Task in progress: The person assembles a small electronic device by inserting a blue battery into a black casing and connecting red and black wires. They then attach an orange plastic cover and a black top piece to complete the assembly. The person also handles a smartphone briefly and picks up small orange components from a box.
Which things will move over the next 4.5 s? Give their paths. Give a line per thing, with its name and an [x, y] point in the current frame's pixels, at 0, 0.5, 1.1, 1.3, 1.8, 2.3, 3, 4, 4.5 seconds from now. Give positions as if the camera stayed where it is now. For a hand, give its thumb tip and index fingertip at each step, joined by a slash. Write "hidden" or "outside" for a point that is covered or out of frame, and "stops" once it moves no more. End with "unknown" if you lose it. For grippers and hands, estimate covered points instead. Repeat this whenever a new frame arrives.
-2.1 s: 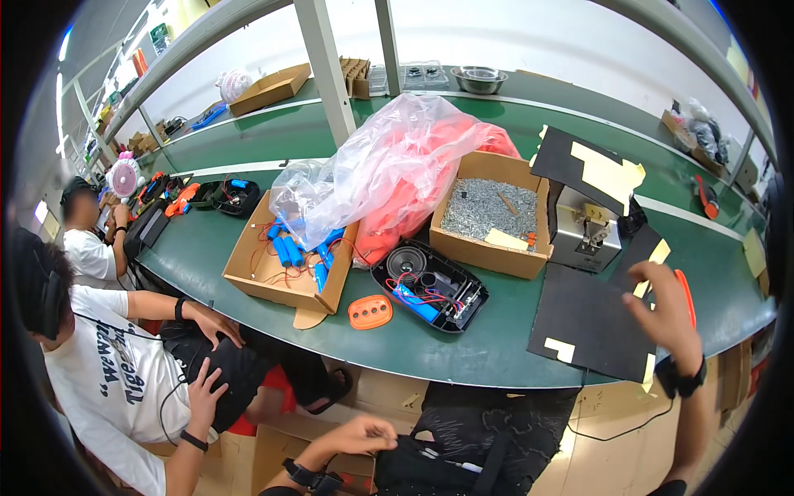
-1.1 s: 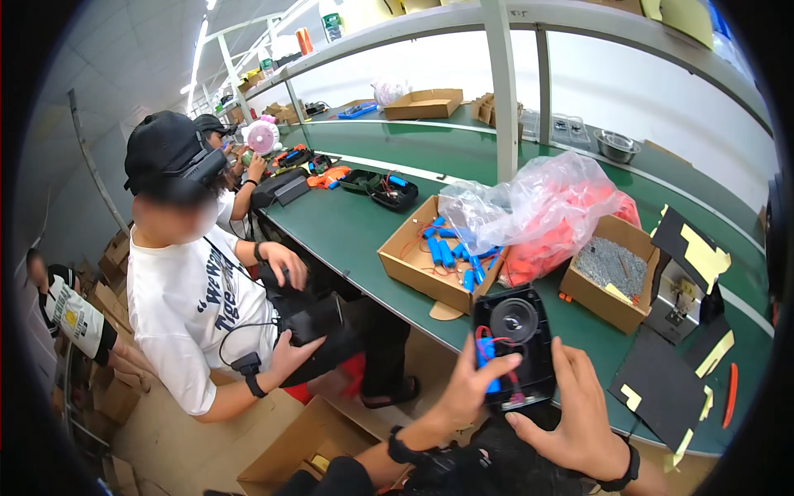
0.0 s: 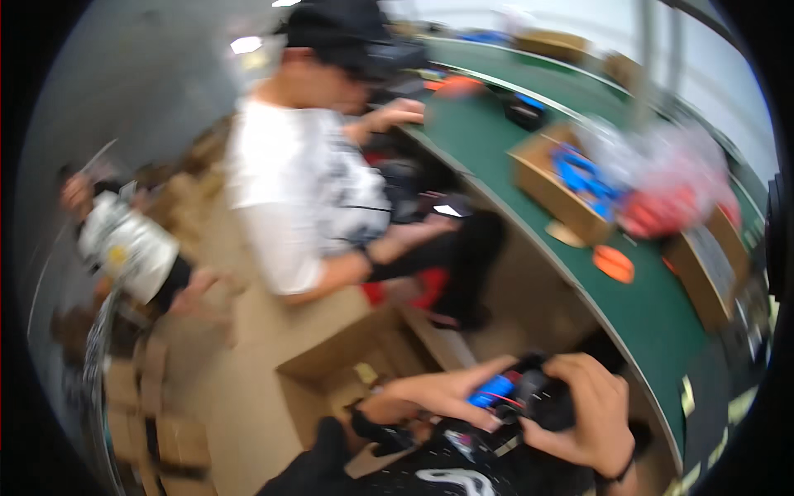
black speaker casing with blue battery: [509, 407] [552, 411] [667, 379] [685, 396] [687, 389] [689, 393] [666, 366] [712, 376] [679, 361]
round silver speaker driver: [546, 397] [636, 407] [716, 424] hidden [707, 416] hidden [718, 419] stops
left hand: [497, 431]/[527, 369] [547, 433]/[581, 373] [679, 378]/[695, 357] [699, 380]/[710, 358] [690, 370]/[702, 335] [695, 372]/[710, 330] [677, 325]/[680, 305] [685, 318]/[690, 321] [680, 341]/[690, 319]
right hand: [531, 419]/[558, 376] [623, 426]/[653, 386] [704, 429]/[721, 422] unknown

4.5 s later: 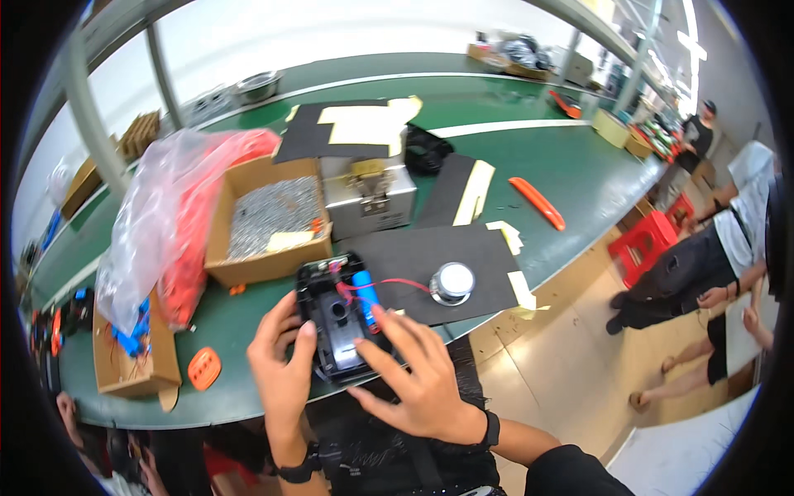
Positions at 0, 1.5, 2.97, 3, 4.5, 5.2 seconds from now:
black speaker casing with blue battery: [341, 317] [362, 327] [362, 327] [362, 327] [360, 328] [352, 317]
long orange plastic cover: [538, 202] [521, 216] [308, 351] [308, 354] [292, 344] [307, 369]
left hand: [310, 324]/[296, 294] [311, 339]/[315, 333] [301, 330]/[270, 300] [300, 331]/[266, 300] [277, 324]/[281, 309] [291, 363]/[311, 328]
right hand: [361, 388]/[362, 340] [533, 239]/[540, 228] [432, 350]/[434, 340] [436, 336]/[438, 325] [417, 332]/[418, 311] [375, 399]/[348, 381]

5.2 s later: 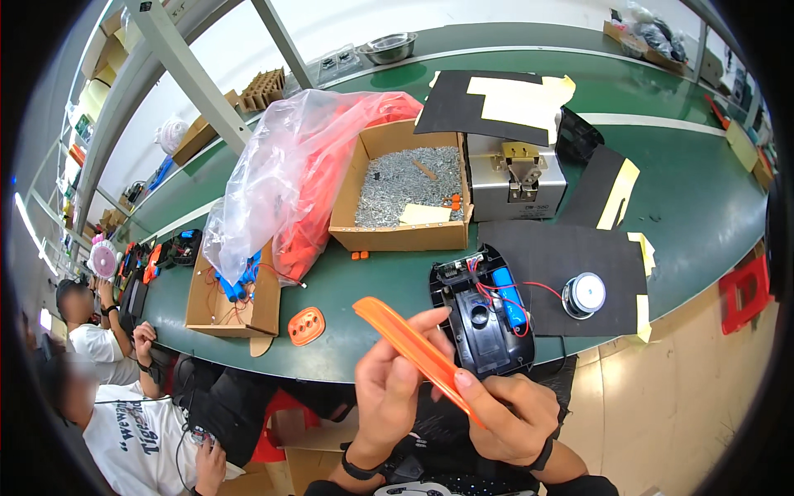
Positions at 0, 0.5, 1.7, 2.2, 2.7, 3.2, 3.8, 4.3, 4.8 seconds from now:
long orange plastic cover: [419, 355] [418, 346] [476, 349] [437, 328] stops
left hand: [407, 352]/[436, 313] [404, 340]/[426, 301] [469, 386]/[452, 342] [444, 312]/[420, 270] [441, 303]/[421, 269] [438, 298]/[417, 266] stops
right hand: [474, 396]/[457, 378] [433, 404]/[425, 381] [444, 355]/[463, 322] [529, 304]/[532, 291] [526, 311]/[529, 294] stops

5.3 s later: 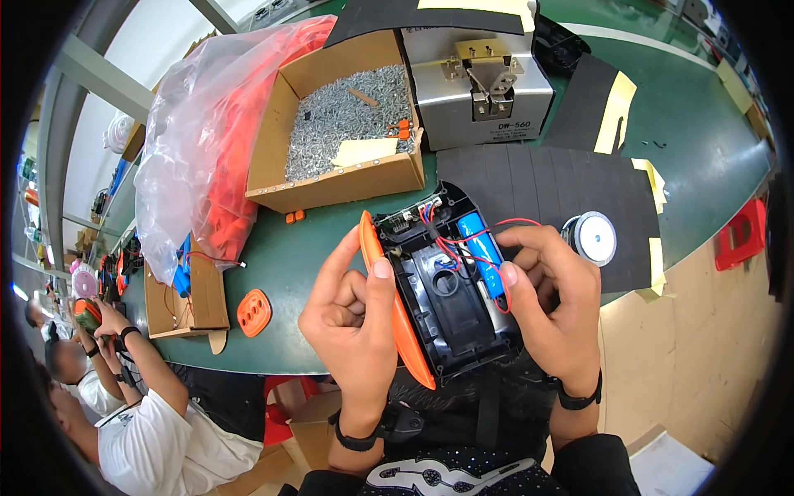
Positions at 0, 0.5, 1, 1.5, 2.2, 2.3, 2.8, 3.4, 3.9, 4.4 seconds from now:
left hand: [383, 262]/[356, 228] [384, 261]/[359, 228] [370, 261]/[352, 229] [384, 262]/[362, 230] [385, 258]/[362, 226] [385, 261]/[361, 229] [385, 267]/[361, 233] [387, 260]/[363, 225] [393, 261]/[370, 230] [386, 242]/[369, 211]

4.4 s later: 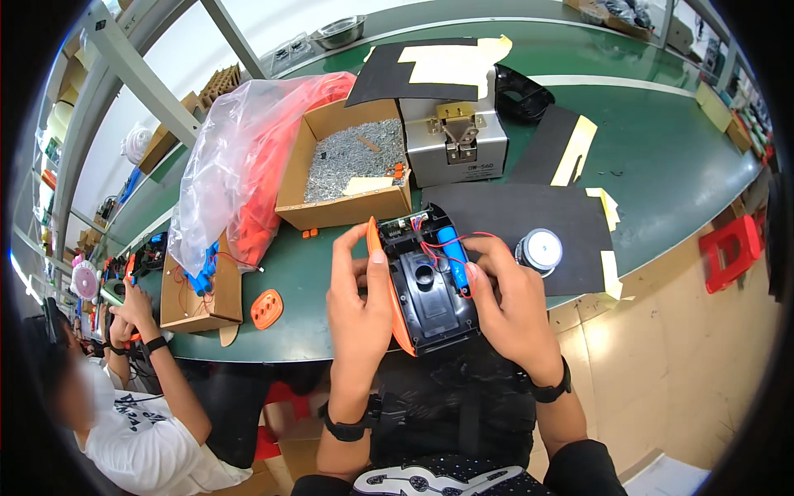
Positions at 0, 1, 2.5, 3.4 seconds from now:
black speaker casing with blue battery: [428, 280] [440, 274] [431, 290] [440, 295]
long orange plastic cover: [390, 288] [395, 291] [390, 300] [401, 305]
oval orange panel with holes: [267, 309] [267, 309] [332, 305] [425, 195]
left hand: [381, 253]/[369, 231] [371, 224]/[416, 250] [333, 304]/[325, 285] [400, 255]/[399, 233]
right hand: [470, 270]/[471, 248] [452, 278]/[464, 234] [490, 282]/[487, 265] [441, 190]/[442, 185]

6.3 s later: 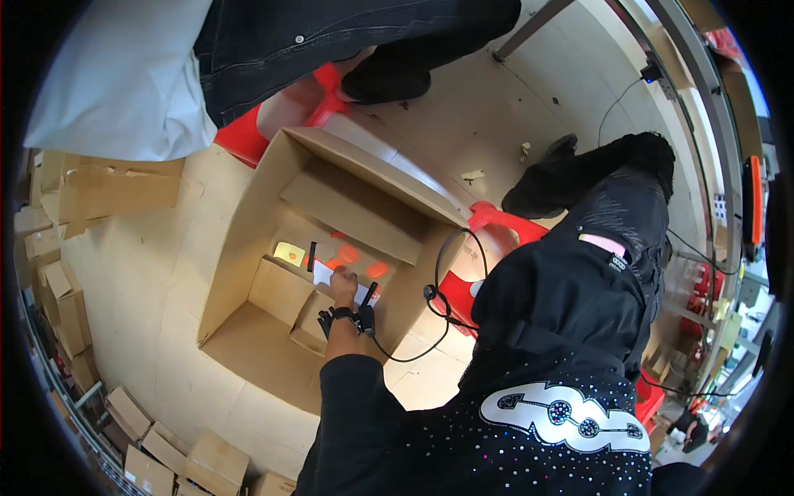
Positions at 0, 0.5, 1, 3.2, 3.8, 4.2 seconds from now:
left hand: [357, 272]/[348, 266] [343, 268]/[324, 257] [357, 265]/[346, 257] [387, 300]/[384, 291] [391, 231]/[385, 243] [538, 219]/[523, 218]

